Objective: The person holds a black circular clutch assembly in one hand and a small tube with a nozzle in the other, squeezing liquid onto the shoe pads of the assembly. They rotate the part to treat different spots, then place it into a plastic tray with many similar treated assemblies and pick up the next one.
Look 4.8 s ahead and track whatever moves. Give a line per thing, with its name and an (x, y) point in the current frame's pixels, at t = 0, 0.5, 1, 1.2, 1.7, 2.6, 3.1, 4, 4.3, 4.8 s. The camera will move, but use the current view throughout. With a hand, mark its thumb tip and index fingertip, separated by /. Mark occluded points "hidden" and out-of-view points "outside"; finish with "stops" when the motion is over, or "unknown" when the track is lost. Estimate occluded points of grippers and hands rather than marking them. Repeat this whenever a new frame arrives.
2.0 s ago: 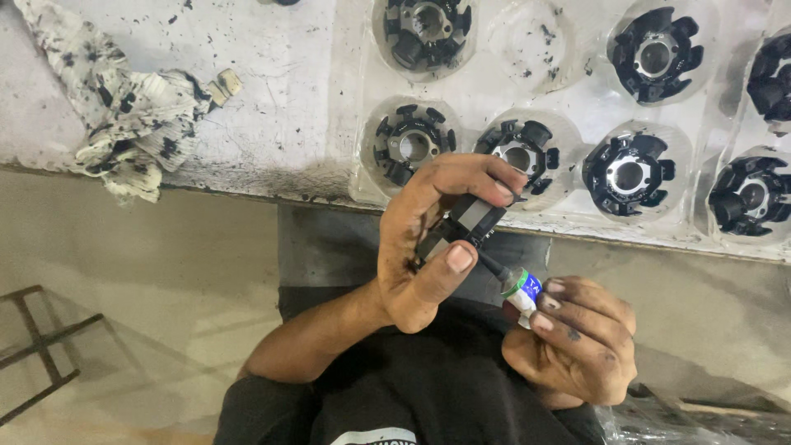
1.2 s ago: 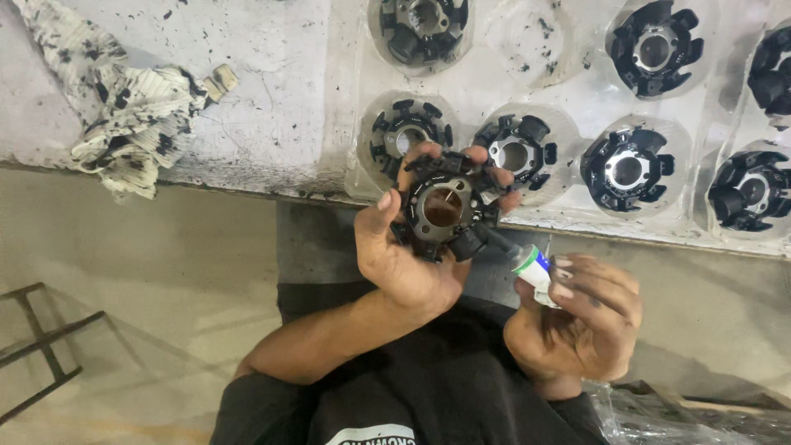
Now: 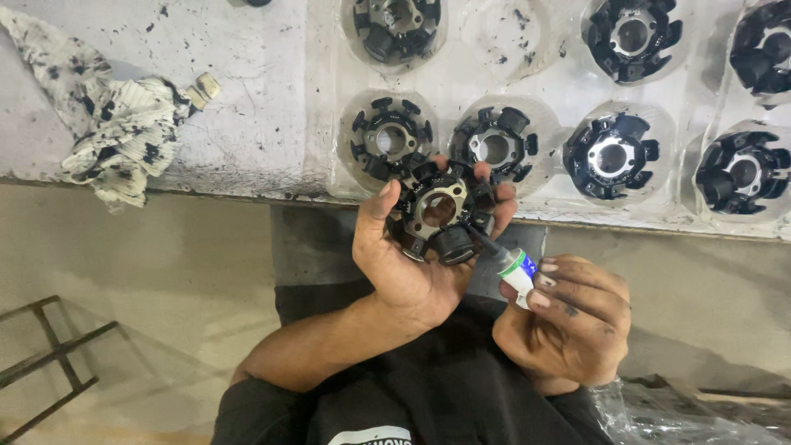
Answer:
small white tube with nozzle: (517, 271) (576, 290) (612, 285) (625, 277) (629, 273) (531, 294) (528, 292) (548, 291) (546, 287) (539, 287)
black circular clutch assembly: (440, 210) (453, 76) (495, 38) (508, 25) stops
black circular clutch assembly: (494, 146) (494, 146) (494, 146) (494, 146) (505, 170) (464, 234) (464, 235) (449, 225) (456, 227) (458, 225)
left hand: (386, 182)/(441, 164) (397, 24)/(456, 20) unknown
right hand: (510, 277)/(535, 297) (573, 298)/(623, 309) (612, 315)/(668, 290) (627, 304)/(671, 275) (630, 285)/(660, 278) (518, 304)/(558, 311) (519, 295)/(551, 306) (524, 300)/(576, 307) (532, 292)/(586, 310) (531, 288)/(561, 313)

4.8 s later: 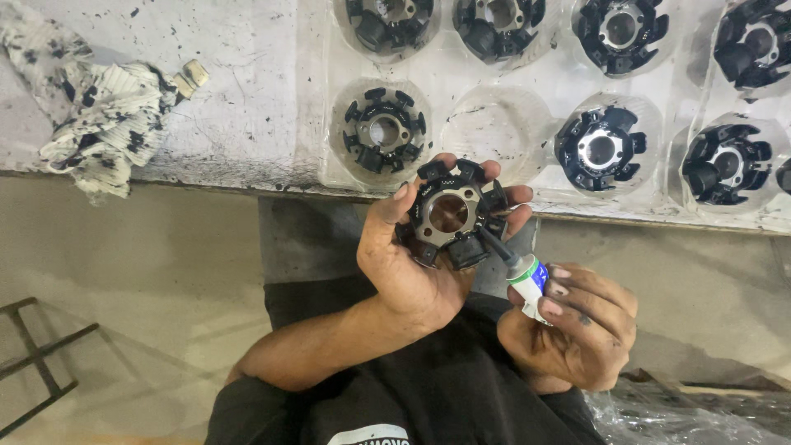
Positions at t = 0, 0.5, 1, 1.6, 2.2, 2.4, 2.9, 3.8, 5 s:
small white tube with nozzle: (529, 279) (518, 274) (627, 229) (722, 270) (653, 273) (598, 281) (529, 302) (527, 304) (544, 294)
black circular clutch assembly: (450, 214) (447, 207) (516, 108) (487, 137) stops
black circular clutch assembly: (599, 150) (599, 150) (599, 150) (609, 149) (578, 252) (544, 214) (464, 229) (465, 216) (473, 215)
left hand: (400, 187)/(453, 162) (393, 174)/(451, 161) (543, 81)/(537, 73) (589, 182)/(583, 161) (562, 326)/(546, 245) (523, 303)/(489, 164) (447, 268)/(483, 192) (457, 242)/(492, 189) (418, 178)/(481, 169)
right hand: (521, 281)/(551, 304) (518, 274)/(543, 293) (656, 253)/(645, 233) (733, 292)/(704, 264) (658, 304)/(673, 274) (610, 307)/(618, 277) (514, 318)/(562, 319) (513, 307)/(550, 318) (530, 297)/(572, 313)

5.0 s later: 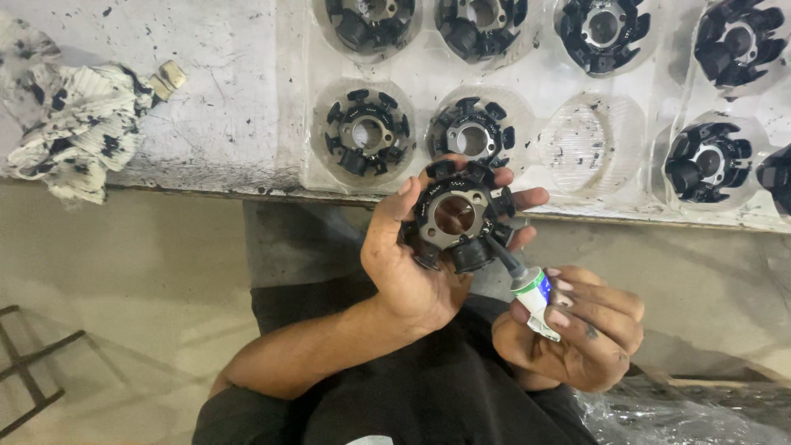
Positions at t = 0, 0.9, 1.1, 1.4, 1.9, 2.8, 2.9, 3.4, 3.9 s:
small white tube with nozzle: (531, 293) (635, 292) (637, 290) (636, 279) (626, 295) (488, 291) (485, 296) (473, 287) (479, 285)
black circular clutch assembly: (457, 216) (569, 121) (622, 143) (587, 146) stops
black circular clutch assembly: (602, 28) (602, 28) (602, 28) (635, 39) (644, 119) (382, 225) (369, 236) (364, 243) (370, 229)
left hand: (403, 179)/(466, 169) (583, 79)/(592, 74) (622, 125)/(628, 116) (609, 66)/(614, 47) (590, 150)/(584, 116) (362, 224)/(416, 176) (380, 243)/(419, 191) (391, 251)/(427, 200) (385, 229)/(423, 189)
right hand: (518, 297)/(559, 312) (637, 309)/(677, 311) (644, 304)/(695, 304) (638, 297)/(672, 298) (624, 311)/(668, 315) (481, 302)/(522, 314) (479, 303)/(515, 320) (466, 301)/(494, 315) (476, 290)/(495, 311)

